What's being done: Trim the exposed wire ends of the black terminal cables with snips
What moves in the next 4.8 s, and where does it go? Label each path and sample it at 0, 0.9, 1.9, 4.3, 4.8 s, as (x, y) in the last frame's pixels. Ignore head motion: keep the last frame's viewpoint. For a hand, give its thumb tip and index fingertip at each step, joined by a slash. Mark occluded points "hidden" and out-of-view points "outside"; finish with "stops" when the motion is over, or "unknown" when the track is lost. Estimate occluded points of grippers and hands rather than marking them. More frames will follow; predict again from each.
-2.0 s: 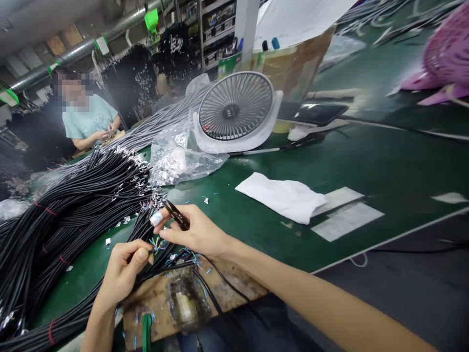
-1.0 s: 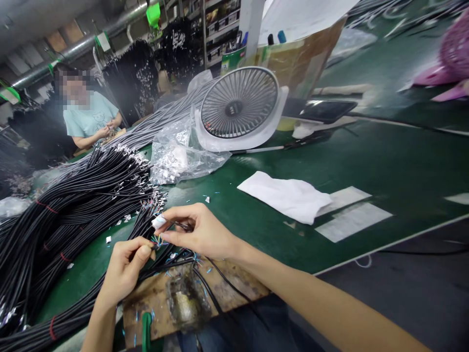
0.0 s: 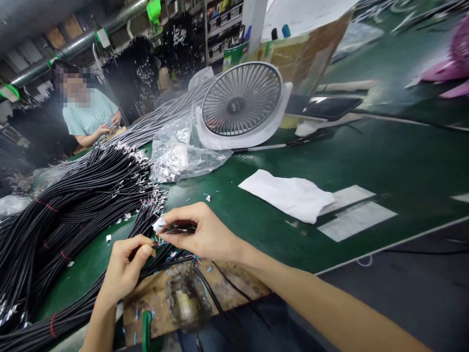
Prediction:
black thread snips: (180, 228) (181, 228) (177, 231) (183, 210) (181, 212)
right hand: (161, 236)/(155, 233) (159, 238)/(157, 235) (158, 242)/(154, 242) (177, 215)/(170, 210) (179, 217)/(172, 212)

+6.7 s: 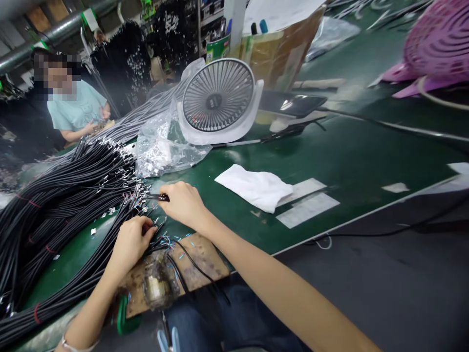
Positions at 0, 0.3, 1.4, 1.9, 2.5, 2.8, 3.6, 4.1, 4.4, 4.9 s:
black thread snips: (160, 198) (151, 210) (153, 204) (155, 220) (139, 213) (138, 215) (152, 210) (144, 216) (145, 216) (150, 225)
black terminal cable: (142, 233) (118, 220) (127, 234) (129, 235) (120, 232) (120, 233) (122, 232) (115, 231) (115, 232) (114, 235)
left hand: (153, 228)/(154, 229) (125, 214)/(123, 205) (130, 232)/(133, 241) (135, 232)/(138, 226) (127, 222)/(134, 235) (130, 224)/(138, 231) (129, 229)/(134, 229) (123, 229)/(125, 228) (126, 230)/(123, 230) (118, 234)/(116, 234)
right hand: (159, 199)/(159, 199) (148, 212)/(149, 216) (135, 206)/(137, 213) (142, 221)/(133, 214) (133, 215)/(142, 208) (133, 215)/(143, 214) (128, 215)/(141, 216) (124, 218)/(141, 231) (129, 217)/(135, 223) (129, 227)/(129, 240)

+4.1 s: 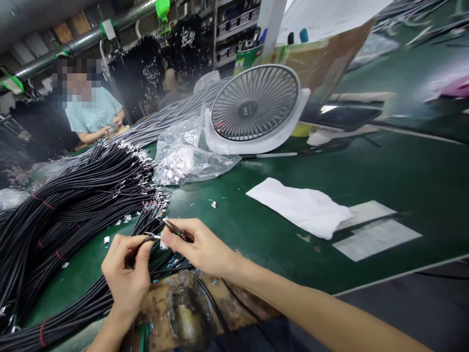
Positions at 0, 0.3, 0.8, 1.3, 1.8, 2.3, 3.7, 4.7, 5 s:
black thread snips: (177, 231) (177, 231) (182, 242) (183, 242) (188, 248) (181, 243) (179, 221) (174, 231) (175, 232)
black terminal cable: (141, 245) (140, 246) (139, 250) (141, 251) (144, 252) (149, 253) (146, 245) stops
left hand: (147, 243)/(149, 242) (152, 245)/(149, 244) (142, 249)/(142, 248) (144, 250)/(144, 247) (154, 247)/(151, 266) (166, 247)/(165, 264) (155, 236)/(161, 242) (151, 234)/(156, 252) (156, 237)/(162, 239)
right hand: (156, 232)/(172, 248) (159, 230)/(164, 237) (158, 242)/(156, 257) (158, 244)/(153, 254) (171, 240)/(159, 243) (170, 242)/(167, 248) (171, 222)/(163, 221) (159, 230)/(166, 231) (165, 232)/(160, 235)

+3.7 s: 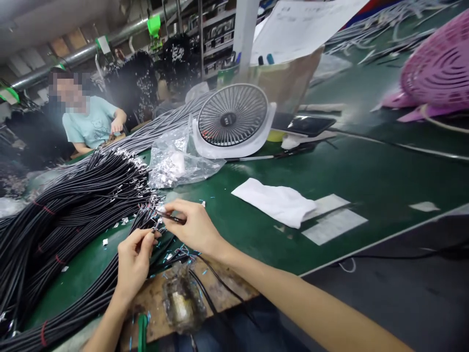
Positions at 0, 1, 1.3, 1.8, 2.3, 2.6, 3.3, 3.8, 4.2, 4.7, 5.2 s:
black thread snips: (172, 218) (168, 227) (170, 228) (173, 228) (182, 210) (174, 223) (170, 235) (173, 225) (173, 228) (175, 225) (174, 218)
black terminal cable: (144, 242) (141, 239) (143, 239) (141, 241) (140, 239) (139, 236) (142, 241) (137, 234) (142, 240) stops
left hand: (152, 233)/(157, 239) (148, 230)/(153, 247) (153, 233)/(158, 236) (147, 238)/(152, 225) (149, 233)/(147, 221) (149, 233)/(147, 222) (155, 236)/(156, 236) (149, 232)/(143, 216) (157, 234)/(155, 236) (157, 236)/(146, 230) (150, 234)/(148, 218)
right hand: (166, 219)/(159, 219) (155, 226)/(161, 227) (161, 229)/(156, 231) (157, 231)/(158, 242) (163, 215)/(182, 225) (158, 225)/(156, 232) (156, 238)/(162, 249) (163, 225)/(155, 211) (156, 234)/(149, 226) (158, 229)/(149, 220) (157, 229)/(155, 219)

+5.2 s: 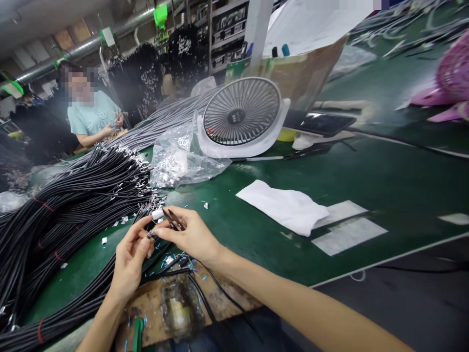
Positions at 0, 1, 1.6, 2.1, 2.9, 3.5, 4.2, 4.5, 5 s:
black thread snips: (174, 220) (175, 235) (171, 237) (173, 240) (173, 239) (175, 235) (174, 238) (176, 242) (170, 239)
black terminal cable: (142, 242) (141, 243) (128, 248) (131, 249) (130, 250) (131, 248) (139, 257) (143, 254) (140, 253)
left hand: (148, 236)/(147, 218) (153, 244)/(153, 237) (137, 244)/(139, 244) (141, 247)/(144, 245) (142, 247)/(143, 245) (139, 244)/(145, 244) (151, 255)/(152, 263) (158, 250)/(151, 257) (154, 247)/(153, 258)
right hand: (155, 231)/(154, 221) (160, 236)/(159, 229) (151, 236)/(140, 237) (151, 238)/(144, 245) (152, 236)/(146, 248) (155, 232)/(151, 238) (155, 238)/(165, 247) (159, 240)/(165, 248) (162, 238)/(165, 243)

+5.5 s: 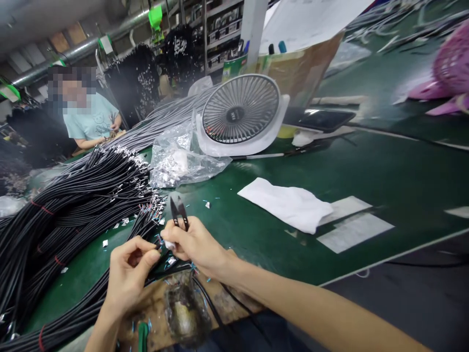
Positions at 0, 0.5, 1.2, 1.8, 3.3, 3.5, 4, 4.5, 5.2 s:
black thread snips: (179, 214) (175, 246) (185, 253) (193, 207) (185, 227) (184, 232) (184, 232) (183, 229) (176, 245)
black terminal cable: (146, 253) (142, 257) (142, 265) (141, 258) (148, 249) (149, 249) (150, 249) (146, 251) (141, 251)
left hand: (161, 252)/(157, 259) (152, 243)/(151, 267) (156, 260)/(151, 276) (152, 244)/(150, 265) (160, 242)/(163, 246) (160, 243)/(163, 247) (162, 246)/(164, 251) (156, 244)/(158, 254) (154, 243)/(151, 253)
right hand: (163, 230)/(175, 244) (168, 240)/(163, 239) (164, 264)/(179, 273) (181, 207)/(192, 226) (172, 229)/(171, 235) (172, 234)/(169, 240) (172, 236)/(172, 240) (166, 233)/(168, 244) (164, 243)/(161, 244)

